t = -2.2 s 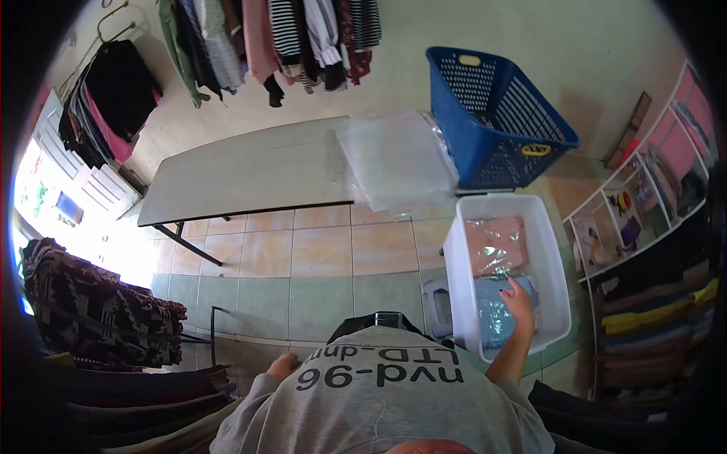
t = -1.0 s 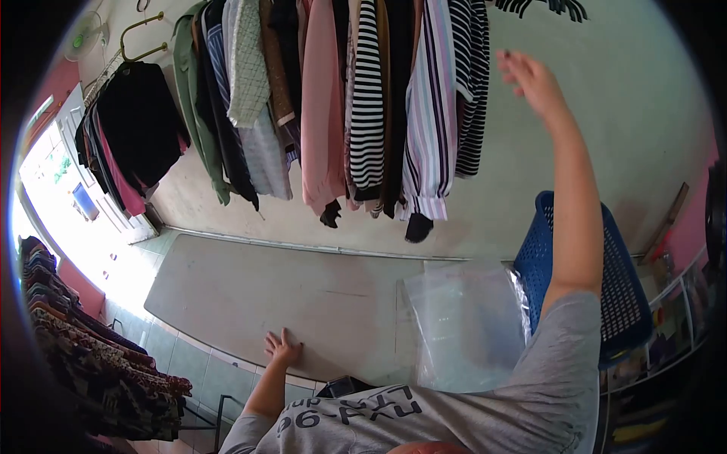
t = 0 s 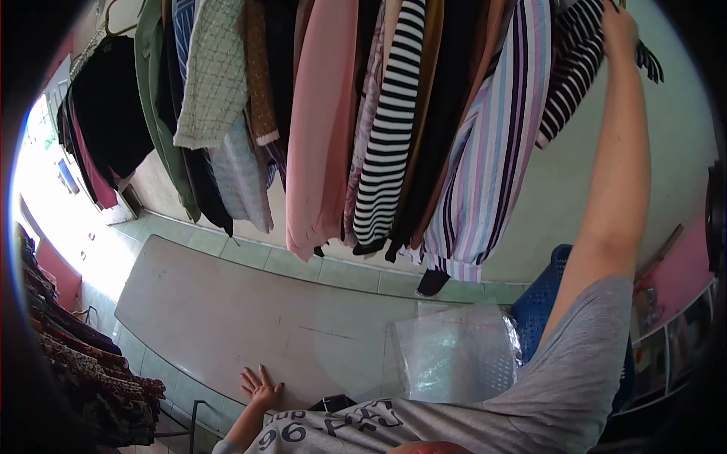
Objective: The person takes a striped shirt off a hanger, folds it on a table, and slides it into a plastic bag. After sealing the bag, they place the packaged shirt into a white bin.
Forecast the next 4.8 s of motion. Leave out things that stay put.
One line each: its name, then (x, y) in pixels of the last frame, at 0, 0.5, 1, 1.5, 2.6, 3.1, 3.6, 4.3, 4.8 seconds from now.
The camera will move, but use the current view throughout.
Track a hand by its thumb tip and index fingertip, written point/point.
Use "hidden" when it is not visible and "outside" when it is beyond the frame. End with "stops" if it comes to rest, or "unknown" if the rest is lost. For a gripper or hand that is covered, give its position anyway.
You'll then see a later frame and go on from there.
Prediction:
black-and-white striped shirt with lace collar: (573, 70) (621, 215) (481, 311) (350, 357) (308, 372) (312, 373) (309, 370) (305, 368) (311, 351)
black hanger with metal hook: hidden hidden hidden (284, 292) (235, 363) (244, 353) (243, 360) (237, 363) (489, 308)
left hand: (285, 387)/(257, 367) (286, 387)/(260, 365) (249, 387)/(249, 370) (164, 336)/(164, 325) (214, 358)/(212, 342) (212, 349)/(212, 341) (213, 357)/(208, 344) (220, 354)/(219, 343) (235, 340)/(235, 332)

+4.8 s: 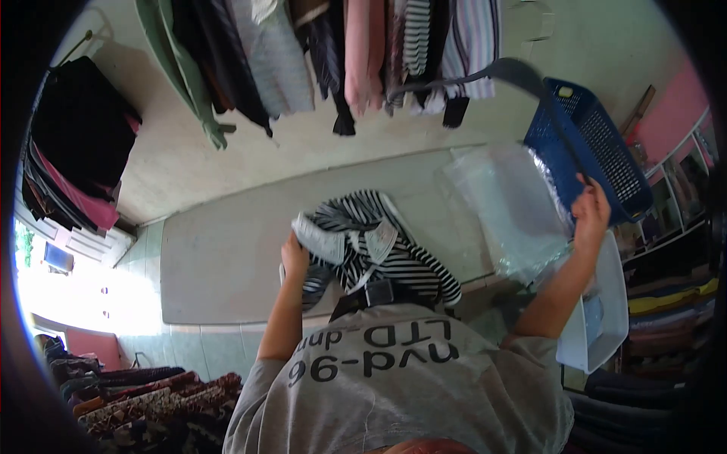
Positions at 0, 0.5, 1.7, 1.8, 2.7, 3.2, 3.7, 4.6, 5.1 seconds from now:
black-and-white striped shirt with lace collar: (366, 244) (367, 242) (367, 248) (371, 252) (327, 178) (301, 234) (290, 237) (266, 252) (256, 233)
left hand: (307, 242)/(302, 235) (329, 263)/(322, 264) (337, 272)/(326, 260) (336, 270)/(327, 259) (209, 114)/(209, 102) (281, 277)/(285, 261) (226, 297)/(212, 285) (216, 287)/(211, 291) (164, 268)/(166, 264)

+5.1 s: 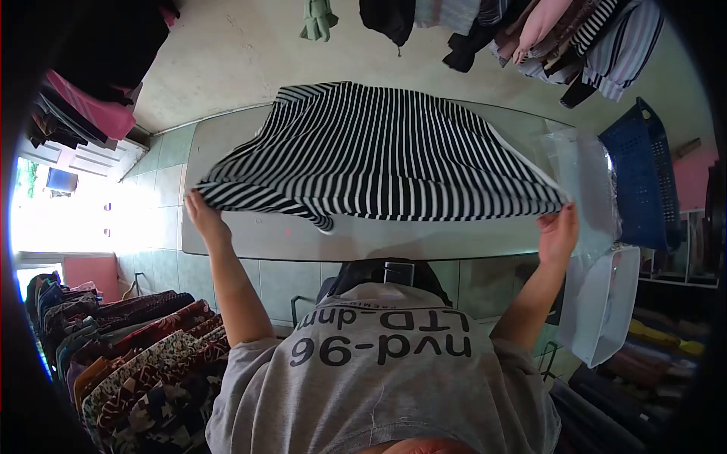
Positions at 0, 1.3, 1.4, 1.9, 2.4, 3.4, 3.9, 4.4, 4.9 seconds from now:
black-and-white striped shirt with lace collar: (381, 157) (376, 184) (370, 187) (370, 183) (377, 164) (366, 178) (367, 186) stops
left hand: (204, 186)/(205, 180) (273, 254)/(264, 239) (274, 263)/(266, 249) (254, 205)/(248, 202) (299, 153)/(292, 134) (288, 198)/(279, 180) (298, 276)/(280, 260) (316, 301)/(317, 302) (310, 272)/(295, 256)
right hand: (559, 202)/(552, 197) (460, 217)/(471, 199) (458, 224)/(468, 206) (460, 203)/(470, 188) (420, 148)/(427, 129) (451, 186)/(459, 166) (462, 262)/(464, 235) (471, 261)/(467, 238) (478, 259)/(474, 237)

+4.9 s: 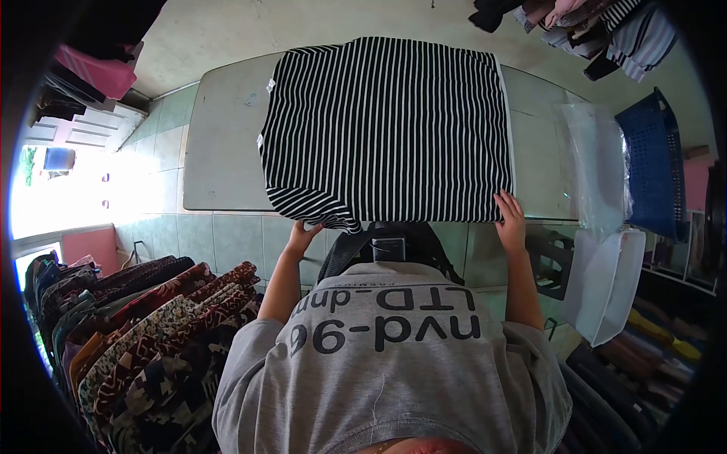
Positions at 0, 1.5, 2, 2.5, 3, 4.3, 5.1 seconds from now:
black-and-white striped shirt with lace collar: (386, 134) (391, 98) (393, 102) (396, 122) (388, 125) (376, 117) (378, 123)
left hand: (321, 228)/(305, 211) (266, 159)/(257, 148) (272, 163)/(285, 140) (267, 182)/(269, 167) (268, 172)/(261, 169) (269, 131)/(308, 125) (310, 156)/(283, 137)
right hand: (499, 219)/(498, 196) (508, 129)/(515, 112) (508, 152)/(499, 134) (508, 172)/(503, 152) (477, 159)/(487, 139) (336, 160)/(330, 156) (339, 173)/(330, 140)

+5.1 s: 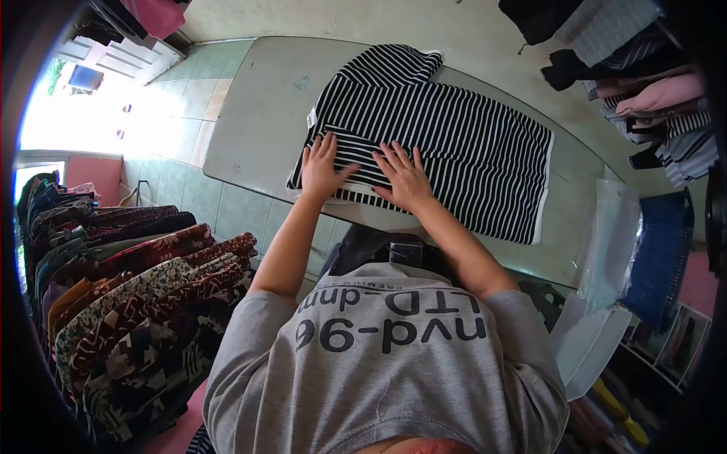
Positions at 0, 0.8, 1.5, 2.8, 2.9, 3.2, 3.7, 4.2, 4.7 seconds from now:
black-and-white striped shirt with lace collar: (429, 150) (432, 149) (434, 145) (426, 177) (425, 178) (423, 176) (433, 171) (432, 170) (416, 169)
left hand: (351, 162)/(329, 134) (359, 172)/(340, 140) (337, 60)/(331, 55) (307, 171)/(313, 173) (320, 132)/(325, 132) (333, 112)/(319, 112) (355, 135)/(354, 109) (327, 124)/(320, 100) (318, 187)/(335, 169)
right hand: (376, 188)/(377, 153) (457, 178)/(474, 154) (543, 139)/(545, 130) (530, 218)/(534, 203) (535, 205)/(539, 190) (531, 176)/(536, 168) (446, 159)/(461, 135) (483, 181)/(499, 164) (404, 189)/(392, 176)

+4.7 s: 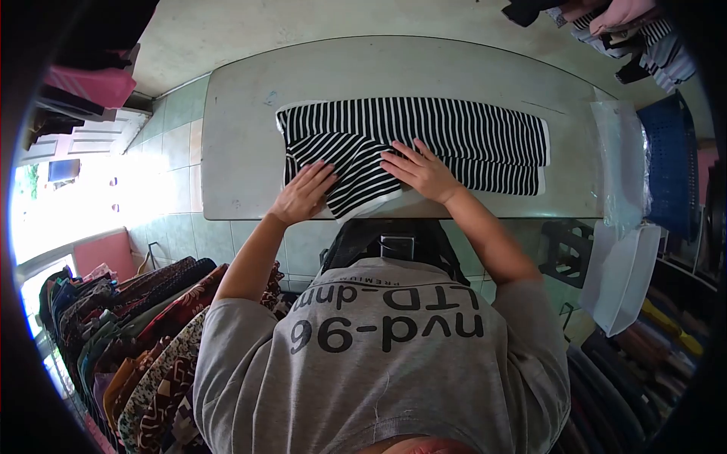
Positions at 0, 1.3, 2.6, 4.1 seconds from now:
black-and-white striped shirt with lace collar: (411, 148) (407, 146) (420, 145) (350, 126)
left hand: (321, 195)/(331, 173) (352, 155)/(341, 123) (394, 136)/(395, 122) (285, 127)/(308, 118)
right hand: (406, 171)/(390, 162) (384, 146)/(388, 117) (514, 146)/(521, 142) (423, 150)/(439, 114)

